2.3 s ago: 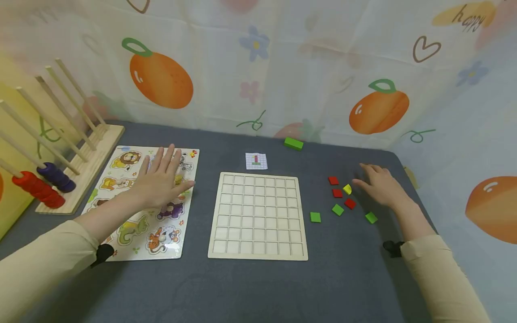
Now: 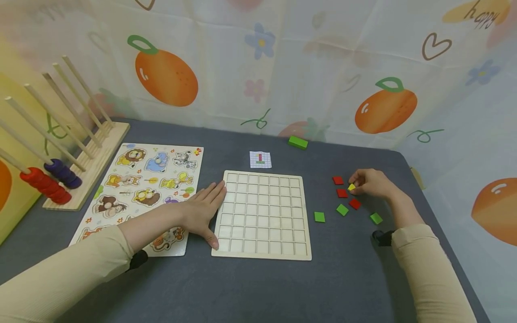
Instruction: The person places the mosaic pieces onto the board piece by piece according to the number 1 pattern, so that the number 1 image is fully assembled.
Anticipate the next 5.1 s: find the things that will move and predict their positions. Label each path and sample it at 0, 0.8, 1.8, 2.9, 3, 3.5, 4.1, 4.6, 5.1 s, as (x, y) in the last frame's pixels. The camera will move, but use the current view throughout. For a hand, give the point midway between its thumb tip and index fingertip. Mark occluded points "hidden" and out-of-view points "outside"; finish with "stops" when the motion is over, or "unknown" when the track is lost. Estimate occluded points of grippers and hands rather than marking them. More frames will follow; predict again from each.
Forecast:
yellow square mosaic tile: (351, 188) (349, 184) (330, 167) (289, 165) (285, 165) (268, 166) (256, 180) (254, 188) (253, 189)
right hand: (343, 188) (342, 186) (323, 167) (281, 164) (278, 165) (263, 164) (252, 178) (249, 185) (248, 187)

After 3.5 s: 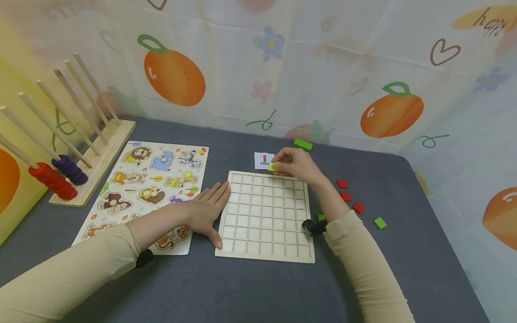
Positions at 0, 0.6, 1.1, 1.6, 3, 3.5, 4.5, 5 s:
yellow square mosaic tile: (273, 167) (261, 181) (258, 189) stops
right hand: (268, 165) (256, 179) (253, 185) (252, 187) (278, 169) (311, 161) (335, 178) (337, 182)

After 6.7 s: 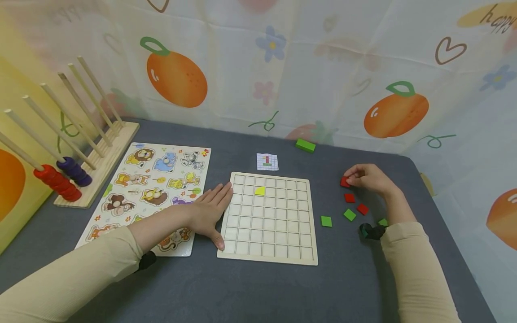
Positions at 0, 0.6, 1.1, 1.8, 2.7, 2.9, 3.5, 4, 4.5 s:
red square mosaic tile: (345, 181) (328, 177) (309, 180) (287, 180) (271, 189) stops
right hand: (339, 179) (322, 175) (304, 178) (282, 178) (268, 185) (267, 187) stops

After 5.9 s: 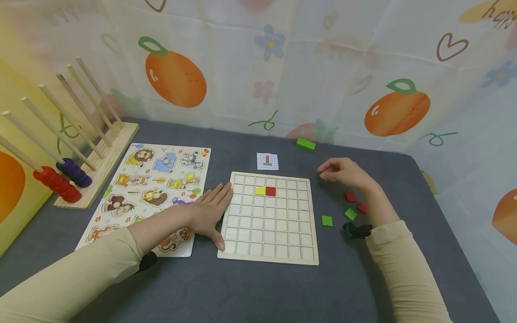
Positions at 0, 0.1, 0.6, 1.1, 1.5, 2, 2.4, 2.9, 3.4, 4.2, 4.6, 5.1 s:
red square mosaic tile: (351, 196) (351, 196) (351, 196) (351, 196) (351, 196) (350, 197) (351, 197) (351, 196) (345, 194) (328, 189) (315, 188) (301, 186)
right hand: (314, 174) (319, 175) (337, 182) (342, 189) (344, 193) (343, 195) (343, 196) (343, 196) (339, 194) (321, 188) (308, 187) (294, 183)

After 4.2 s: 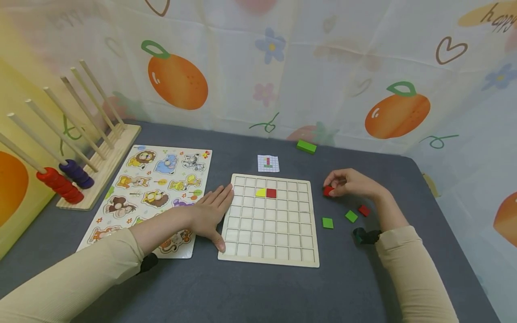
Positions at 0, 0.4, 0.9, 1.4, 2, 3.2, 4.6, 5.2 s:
red square mosaic tile: (329, 191) (315, 190) (301, 187) (288, 184) (274, 184) (271, 203) stops
right hand: (322, 190) (308, 189) (295, 185) (283, 183) (269, 182) (267, 199) (268, 200) (280, 189)

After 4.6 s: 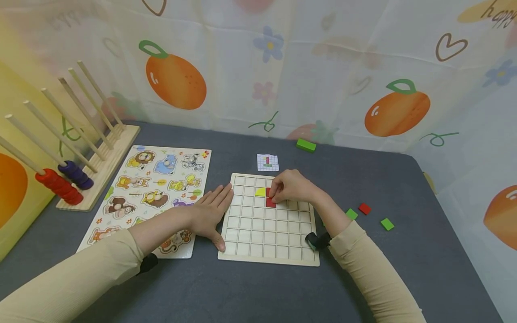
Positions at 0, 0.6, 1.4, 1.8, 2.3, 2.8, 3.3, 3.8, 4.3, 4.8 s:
right hand: (267, 199) (279, 188) (327, 183) (346, 190) (353, 202) (356, 207) (353, 207) (357, 210) (357, 207) (352, 201)

